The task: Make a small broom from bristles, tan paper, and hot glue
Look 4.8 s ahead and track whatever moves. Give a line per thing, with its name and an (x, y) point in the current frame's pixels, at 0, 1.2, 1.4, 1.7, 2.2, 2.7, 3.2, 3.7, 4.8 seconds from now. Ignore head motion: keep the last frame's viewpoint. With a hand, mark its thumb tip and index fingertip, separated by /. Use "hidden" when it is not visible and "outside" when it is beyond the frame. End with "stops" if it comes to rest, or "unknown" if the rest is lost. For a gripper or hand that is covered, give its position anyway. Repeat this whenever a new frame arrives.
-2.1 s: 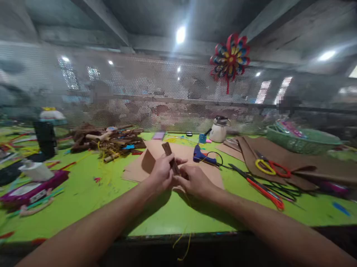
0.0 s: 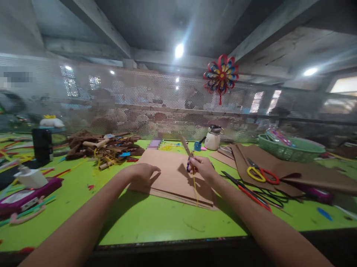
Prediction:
folded brown paper bristle bundle: (187, 151) (171, 157) (171, 156) (168, 155) (175, 158) (185, 172) (180, 177) (174, 157) (151, 143)
thin yellow string: (195, 187) (189, 199) (189, 199) (186, 199) (192, 195) (187, 202) (187, 206) (175, 195) (165, 192)
left hand: (160, 177)/(161, 171) (175, 174)/(175, 176) (176, 169)/(179, 166) (175, 166)/(177, 163) (175, 170)/(174, 172) (179, 179)/(180, 179) (178, 177)/(179, 181) (172, 163)/(173, 163) (150, 149)/(150, 150)
right hand: (189, 158)/(189, 165) (181, 171)/(180, 175) (181, 171)/(179, 174) (177, 173)/(175, 178) (184, 169)/(184, 174) (196, 163)/(189, 167) (194, 173)/(191, 171) (201, 154)/(198, 156) (198, 145)/(199, 147)

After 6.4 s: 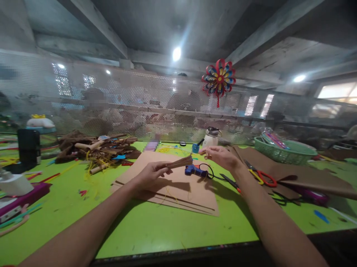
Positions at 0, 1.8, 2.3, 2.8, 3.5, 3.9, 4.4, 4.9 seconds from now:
folded brown paper bristle bundle: (178, 163) hidden (184, 177) (184, 177) (185, 177) (185, 178) (182, 174) (161, 162)
thin yellow string: (174, 197) (200, 187) (200, 186) (200, 186) (201, 185) (201, 185) (202, 160) (164, 193)
right hand: (205, 151)/(207, 157) (192, 149)/(196, 155) (192, 149)/(198, 155) (193, 149)/(199, 154) (195, 151)/(201, 153) (196, 150)/(202, 153) (218, 140)/(222, 145) (215, 145)/(214, 148)

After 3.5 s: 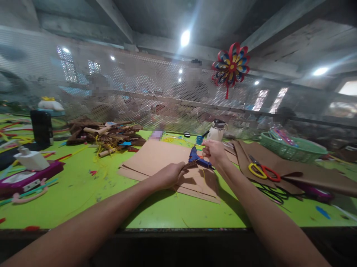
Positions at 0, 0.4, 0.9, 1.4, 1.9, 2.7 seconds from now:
folded brown paper bristle bundle: (188, 166) (188, 166) (185, 163) (165, 150) (161, 146) hidden
thin yellow string: (204, 174) (204, 175) (206, 151) (167, 179) (174, 188) (160, 176)
left hand: (187, 170)/(191, 167) (187, 171)/(190, 171) (185, 170)/(184, 170) (169, 152)/(169, 152) (167, 145)/(165, 146) unknown
right hand: (200, 141)/(206, 144) (201, 140)/(206, 144) (224, 132)/(228, 137) (221, 137)/(219, 140) (158, 169)/(165, 174) (179, 213)/(182, 229)

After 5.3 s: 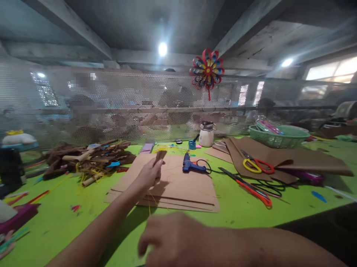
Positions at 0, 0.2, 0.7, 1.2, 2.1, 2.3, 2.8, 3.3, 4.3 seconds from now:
folded brown paper bristle bundle: (158, 159) (170, 165) (181, 181) (181, 184) (181, 177) (180, 177) (175, 179) (166, 187) (125, 146)
thin yellow string: (150, 205) (149, 223) (150, 238) (151, 242) (151, 240) (150, 245) (150, 240) (152, 234) (143, 171)
left hand: (163, 161)/(164, 164) (174, 170)/(172, 170) (182, 189)/(184, 185) (181, 192)/(182, 189) (179, 182)/(185, 177) (178, 182)/(183, 177) (178, 181)/(175, 186) (173, 176)/(180, 190) (129, 143)/(128, 144)

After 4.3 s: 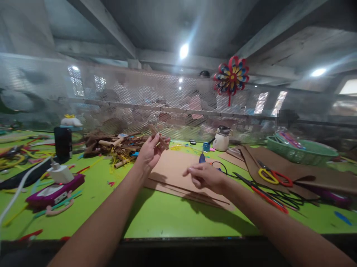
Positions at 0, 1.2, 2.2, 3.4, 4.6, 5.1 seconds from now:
folded brown paper bristle bundle: (157, 136) (188, 157) (191, 162) (190, 168) (187, 174) (185, 173)
thin yellow string: (172, 159) (203, 192) (212, 184) (209, 182) (203, 180) (203, 178)
left hand: (160, 135)/(160, 135) (186, 160)/(186, 145) (128, 155)/(121, 165) (186, 169)/(185, 170) (190, 175)/(190, 178) (188, 173)/(188, 175)
right hand: (188, 168)/(185, 176) (197, 166)/(194, 169) (201, 168)/(202, 172) (203, 171)/(200, 168) (205, 173)/(204, 176) (233, 165)/(233, 168)

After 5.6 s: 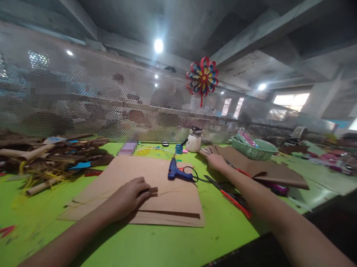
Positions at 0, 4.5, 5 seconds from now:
right hand: (206, 163)/(207, 160) (216, 164)/(213, 157) (223, 166)/(224, 163)

